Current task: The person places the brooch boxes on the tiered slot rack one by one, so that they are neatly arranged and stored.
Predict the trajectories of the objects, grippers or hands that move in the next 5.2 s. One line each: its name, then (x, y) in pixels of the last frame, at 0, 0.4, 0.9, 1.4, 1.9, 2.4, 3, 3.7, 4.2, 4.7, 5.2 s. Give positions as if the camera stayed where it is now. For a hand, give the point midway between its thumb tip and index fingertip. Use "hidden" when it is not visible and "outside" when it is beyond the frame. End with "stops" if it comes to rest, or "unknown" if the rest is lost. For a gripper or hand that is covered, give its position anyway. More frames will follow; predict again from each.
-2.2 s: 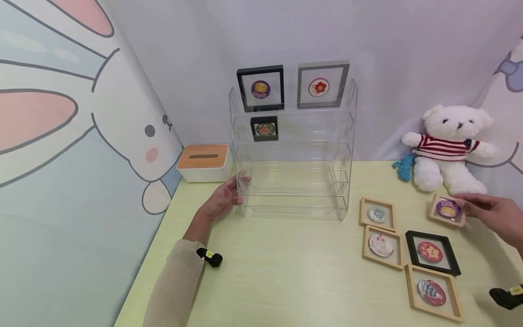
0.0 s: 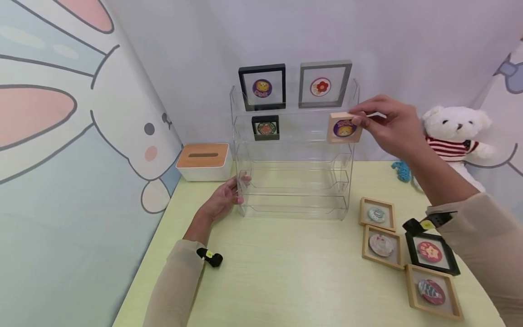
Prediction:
small light wooden brooch box with purple badge: (345, 128) (324, 123) (317, 126) stops
right hand: (356, 115) (333, 111) (326, 117) (325, 118) (333, 119) (361, 132) (378, 173) (391, 205) (391, 206) (393, 204) (394, 200)

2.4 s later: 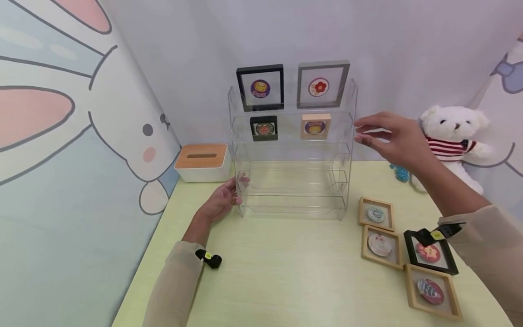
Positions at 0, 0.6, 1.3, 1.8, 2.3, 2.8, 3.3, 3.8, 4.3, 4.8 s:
wooden brooch box with green badge: (376, 214) (376, 214) (376, 214) (376, 215) (378, 213) (378, 211) (376, 211) (377, 206) (382, 186) (372, 168)
right hand: (359, 132) (376, 172) (390, 205) (389, 206) (391, 204) (393, 200) (387, 201) (389, 195) (398, 176) (389, 158)

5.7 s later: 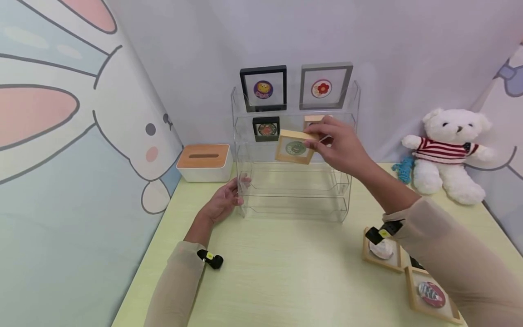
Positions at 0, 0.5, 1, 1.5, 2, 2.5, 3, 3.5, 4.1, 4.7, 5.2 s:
wooden brooch box with green badge: (296, 148) (275, 150) (270, 154) stops
wooden brooch box with white badge: (382, 250) (382, 250) (382, 250) (382, 250) (382, 250) (382, 250) (382, 250) (382, 250) (385, 249) (385, 244) (385, 239)
right hand: (305, 138) (280, 142) (274, 146) (274, 145) (298, 144) (348, 155) (388, 184) (397, 222) (397, 241) (396, 234) (394, 227)

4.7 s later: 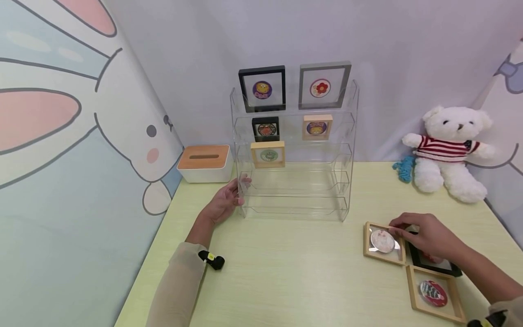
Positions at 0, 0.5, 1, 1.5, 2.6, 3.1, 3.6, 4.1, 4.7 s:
wooden brooch box with white badge: (383, 243) (383, 237) (381, 233) (384, 219) (360, 165) (328, 145) (316, 149) (313, 154) (313, 154)
right hand: (397, 233) (395, 225) (392, 220) (399, 206) (376, 155) (341, 134) (325, 137) (321, 143) (323, 144)

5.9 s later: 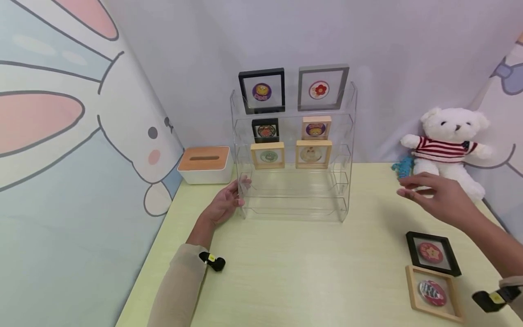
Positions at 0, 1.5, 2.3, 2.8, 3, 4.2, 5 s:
black brooch box with red star badge: (431, 253) (431, 253) (430, 242) (415, 218) (408, 206) (301, 180) (270, 183)
right hand: (405, 191) (441, 239) (444, 229) (433, 208) (428, 196) (312, 171) (276, 177)

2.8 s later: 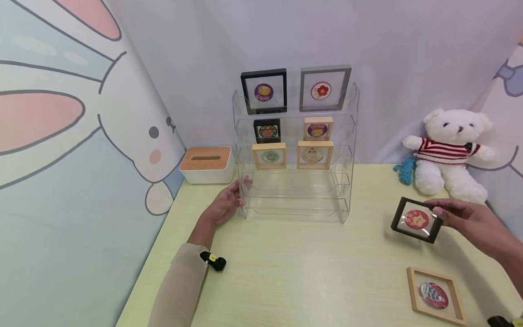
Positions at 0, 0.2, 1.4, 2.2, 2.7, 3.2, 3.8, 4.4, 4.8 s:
black brooch box with red star badge: (417, 220) (410, 207) (303, 180) (272, 183) stops
right hand: (435, 210) (430, 198) (313, 171) (278, 177) (296, 175) (365, 195) (426, 229) (453, 258) (454, 275)

